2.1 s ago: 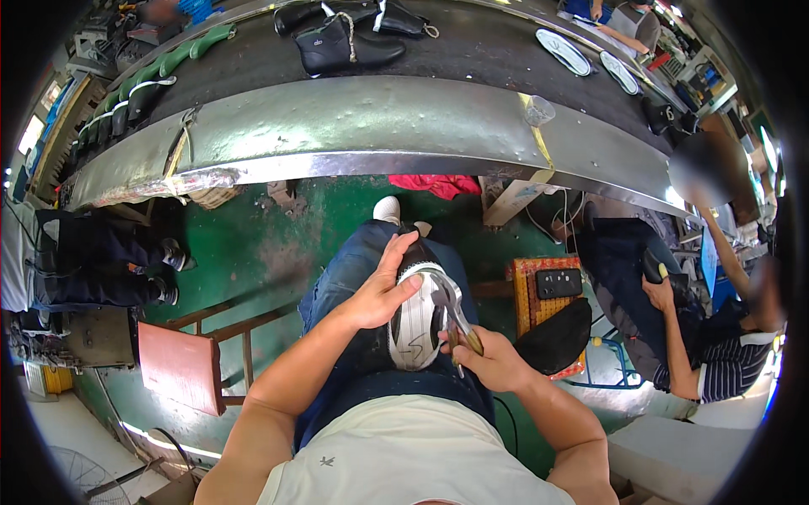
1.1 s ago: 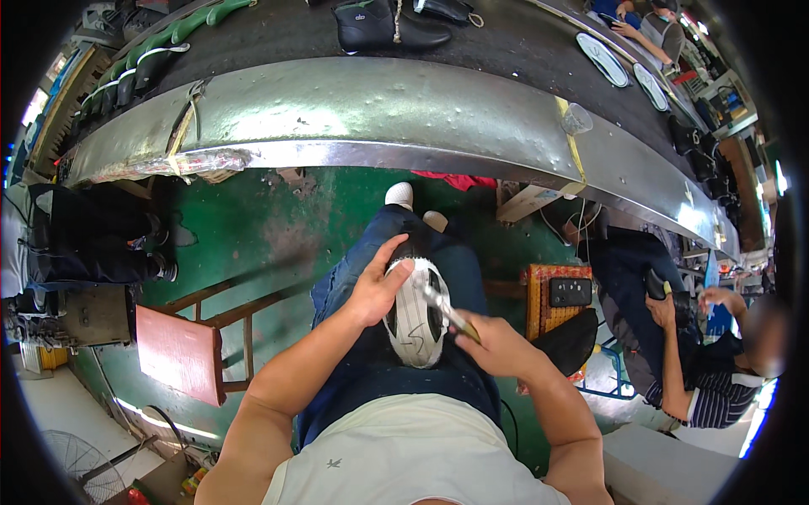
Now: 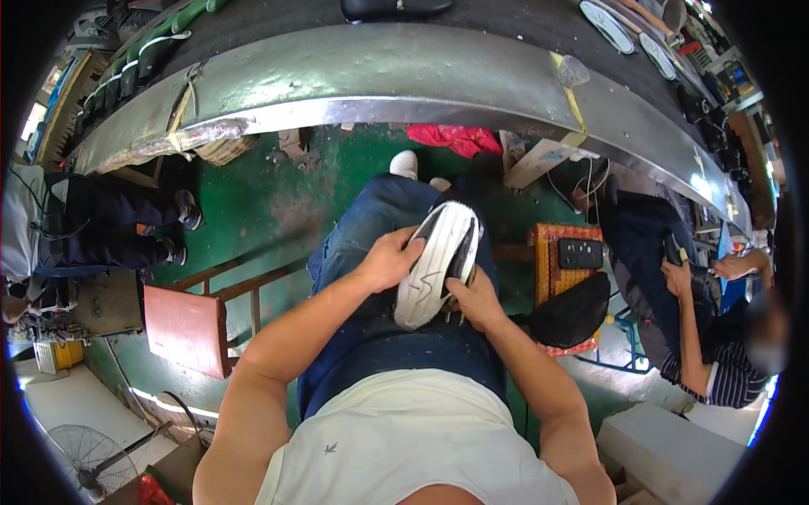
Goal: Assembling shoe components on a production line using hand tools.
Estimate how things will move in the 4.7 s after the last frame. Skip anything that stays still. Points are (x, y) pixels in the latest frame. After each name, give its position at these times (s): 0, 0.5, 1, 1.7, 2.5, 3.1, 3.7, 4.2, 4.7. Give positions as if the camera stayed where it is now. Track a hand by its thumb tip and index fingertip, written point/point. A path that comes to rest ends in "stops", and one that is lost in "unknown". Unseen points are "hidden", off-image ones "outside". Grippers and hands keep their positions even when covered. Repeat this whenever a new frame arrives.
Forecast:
black ankle boot with white insole: (436, 263) (443, 260) (449, 257) (435, 242) (441, 251) (432, 248) (435, 249) (439, 239) (430, 248)
metal lasting pliers: (465, 280) (493, 288) (467, 278) (435, 283) (473, 256) (471, 212) (451, 236) (476, 266) (507, 286)
left hand: (424, 248)/(428, 234) (430, 291)/(418, 239) (437, 298)/(417, 244) (397, 241)/(405, 238) (429, 267)/(436, 233) (425, 266)/(431, 234) (416, 276)/(402, 249) (417, 301)/(404, 239) (474, 201)/(444, 166)
right hand: (449, 281)/(449, 268) (486, 312)/(485, 303) (486, 296)/(485, 269) (448, 306)/(454, 288) (484, 278)/(490, 273) (469, 232)/(474, 244) (458, 262)/(465, 270) (479, 280)/(473, 290) (500, 303)/(493, 297)

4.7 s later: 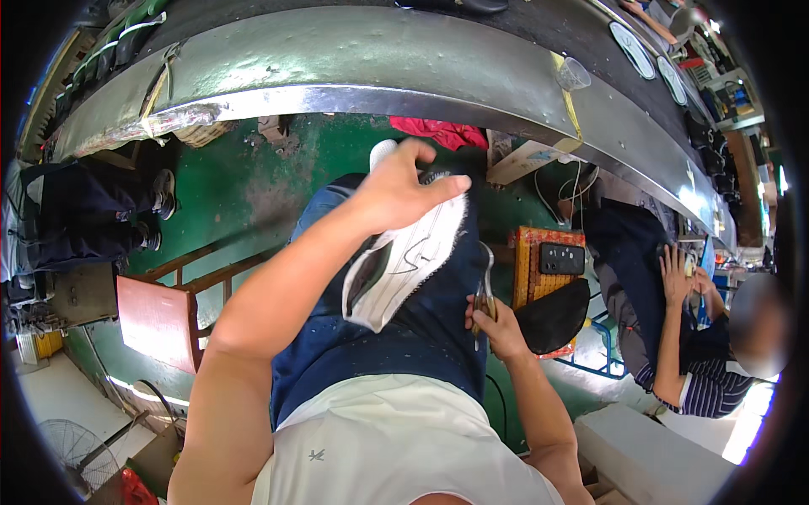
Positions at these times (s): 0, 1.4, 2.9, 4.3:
black ankle boot with white insole: (404, 252) (442, 244) (434, 243) (432, 245)
metal lasting pliers: (484, 290) (471, 279) (470, 260) (454, 223)
left hand: (455, 206)/(425, 164) (419, 278)/(416, 275) (427, 269)/(416, 213) (427, 252)/(400, 209)
right hand: (476, 308)/(469, 301) (489, 307)/(491, 296) (489, 281)/(488, 241) (465, 237)/(469, 255)

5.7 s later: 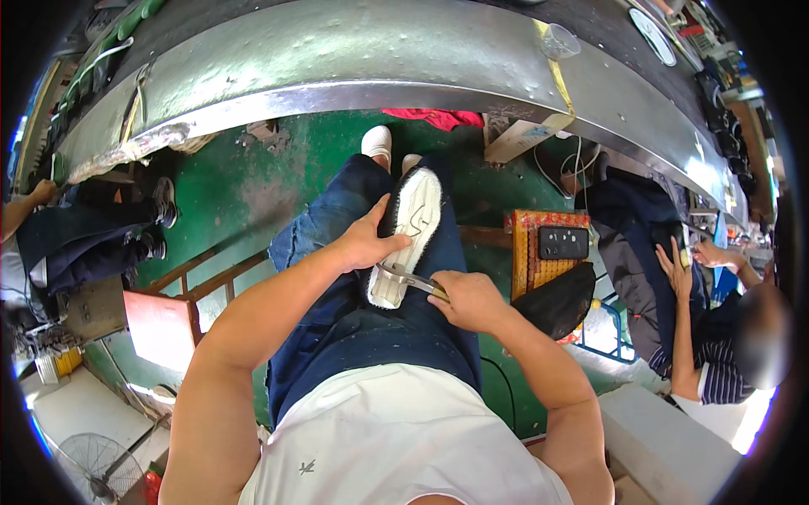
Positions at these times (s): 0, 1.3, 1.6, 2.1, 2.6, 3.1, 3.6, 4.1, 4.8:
black ankle boot with white insole: (406, 235) (414, 227) (387, 163) (390, 114) (392, 106) (389, 181) (402, 249) (411, 216) (442, 13)
metal lasting pliers: (416, 282) (466, 275) (453, 273) (447, 301) stops
left hand: (409, 242)/(384, 194) (414, 217)/(402, 200) (307, 113)/(389, 110) (328, 109)/(411, 104) (329, 99)/(407, 95) (328, 203)/(354, 144) (365, 220)/(397, 226) (373, 228)/(388, 177) (445, 63)/(406, 5)
right hand: (433, 303)/(440, 289) (466, 289)/(454, 302) (449, 305)/(461, 303) (439, 291)/(454, 257) (404, 197)/(441, 95) (452, 224)/(418, 128) (434, 207)/(396, 220) (461, 275)/(438, 169) (496, 55)/(495, 34)

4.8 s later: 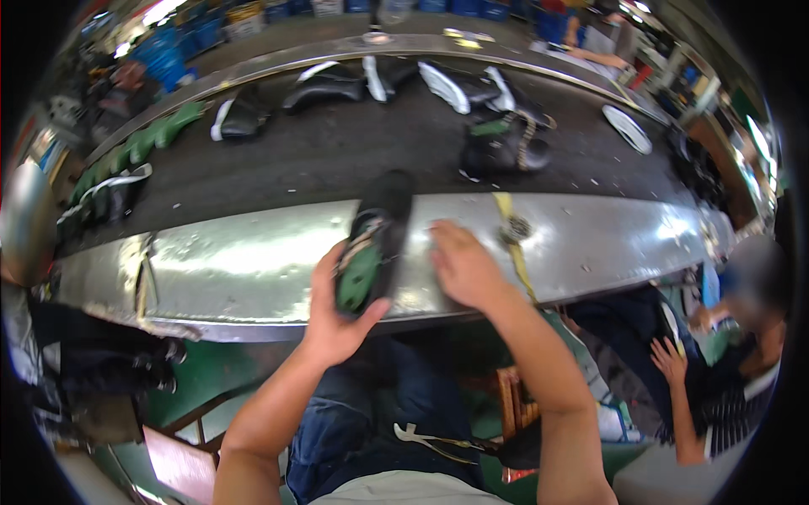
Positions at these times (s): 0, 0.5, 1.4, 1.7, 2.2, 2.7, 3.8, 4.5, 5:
black ankle boot with white insole: (374, 246) (417, 145) (429, 149) stops
metal lasting pliers: (432, 442) (432, 442) (432, 442) (432, 442) (432, 442) (432, 442) (429, 431) (273, 302) (257, 317)
black ankle boot with white insole: (241, 116) (241, 116) (245, 123) (237, 128) (216, 242) (220, 254) (259, 245) (229, 248) (236, 249)
left hand: (383, 300)/(342, 243) (403, 162)/(402, 133) (236, 111)/(235, 128) (233, 119)/(217, 139) (200, 300)/(177, 258) (253, 320)/(203, 288) (246, 234)/(219, 226) (224, 224)/(217, 226) (229, 230)/(216, 228)
right hand: (434, 260)/(432, 235) (447, 257)/(453, 222) (440, 268)/(450, 228) (433, 268)/(443, 228) (431, 252)/(442, 220) (411, 427)/(419, 392) (436, 471)/(429, 457) (285, 356)/(278, 353) (262, 348)/(248, 356)

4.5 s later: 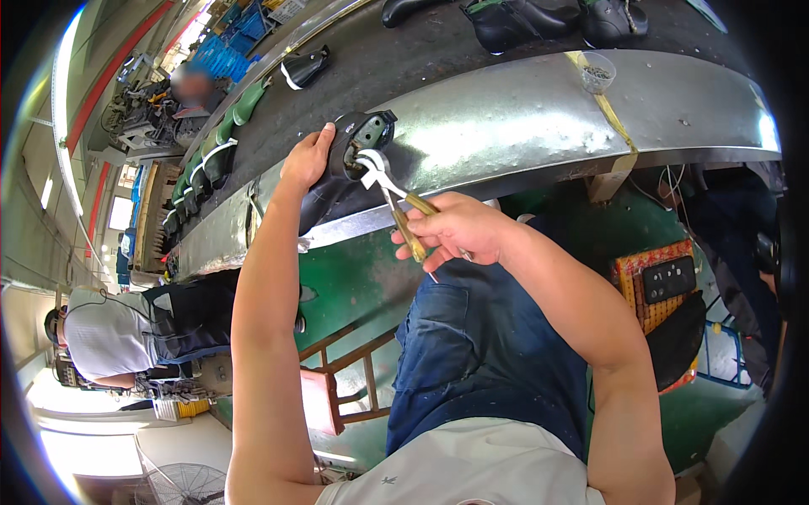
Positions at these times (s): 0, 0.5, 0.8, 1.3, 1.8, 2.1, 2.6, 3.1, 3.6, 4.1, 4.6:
metal lasting pliers: (397, 202) (381, 219) (482, 255) (430, 197) (475, 193) (459, 173) (473, 174) (541, 296) (555, 274) (522, 241) (482, 265)
black ankle boot with white insole: (344, 162) (353, 158) (343, 162) (350, 160) (353, 161) (351, 162) (353, 160) (339, 171) (314, 224) (408, 347) (330, 368)
left hand: (329, 124)/(325, 136) (336, 128)/(324, 136) (329, 125)/(322, 134) (336, 127)/(322, 135) (339, 127)/(324, 136) (340, 129)/(324, 138) (341, 125)/(325, 135) (376, 200)/(335, 135) (309, 184)/(349, 165) (444, 304)/(434, 276) (405, 321)/(393, 279)
right hand: (407, 223)/(400, 227) (381, 220)/(366, 233) (477, 284)/(469, 293) (463, 214)/(459, 178) (510, 193)/(501, 185) (496, 178)/(476, 150) (506, 192)/(497, 177) (535, 334)/(526, 330) (532, 328)/(530, 312) (476, 308)/(486, 278) (435, 338)/(446, 300)

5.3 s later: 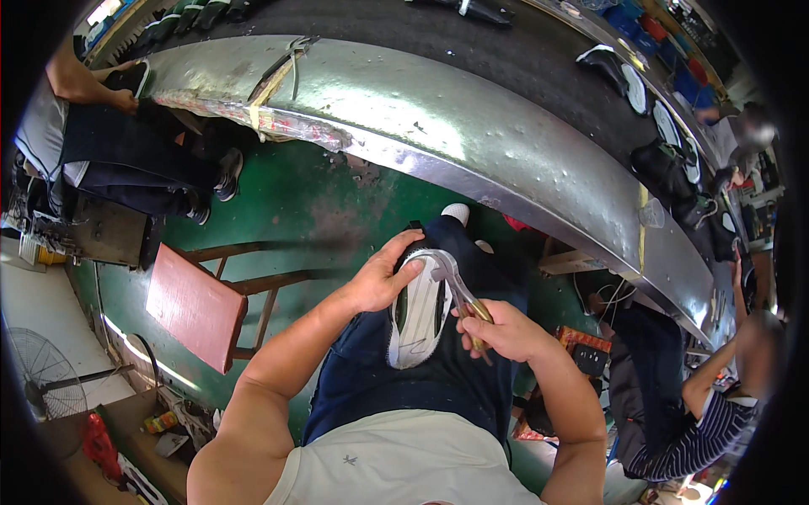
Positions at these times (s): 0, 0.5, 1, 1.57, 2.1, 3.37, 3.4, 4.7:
metal lasting pliers: (461, 298) (438, 288) (442, 292) (443, 288) (446, 281) (441, 285) (438, 284) (446, 289)
black ankle boot with white insole: (418, 303) (410, 303) (411, 301) (410, 298) (411, 295) (424, 295) (423, 294) (442, 295)
left hand: (417, 264)/(420, 235) (403, 264)/(407, 236) (387, 290)/(401, 229) (383, 284)/(398, 230) (388, 279)/(400, 233) (408, 283)/(416, 233) (406, 282)/(412, 232) (425, 214)/(424, 219)
right hand: (462, 323)/(458, 326) (438, 317)/(446, 301) (446, 324)/(450, 309) (448, 319)/(451, 316) (446, 308)/(443, 307) (444, 317)/(446, 318) (446, 316)/(449, 315) (439, 310)/(441, 314)

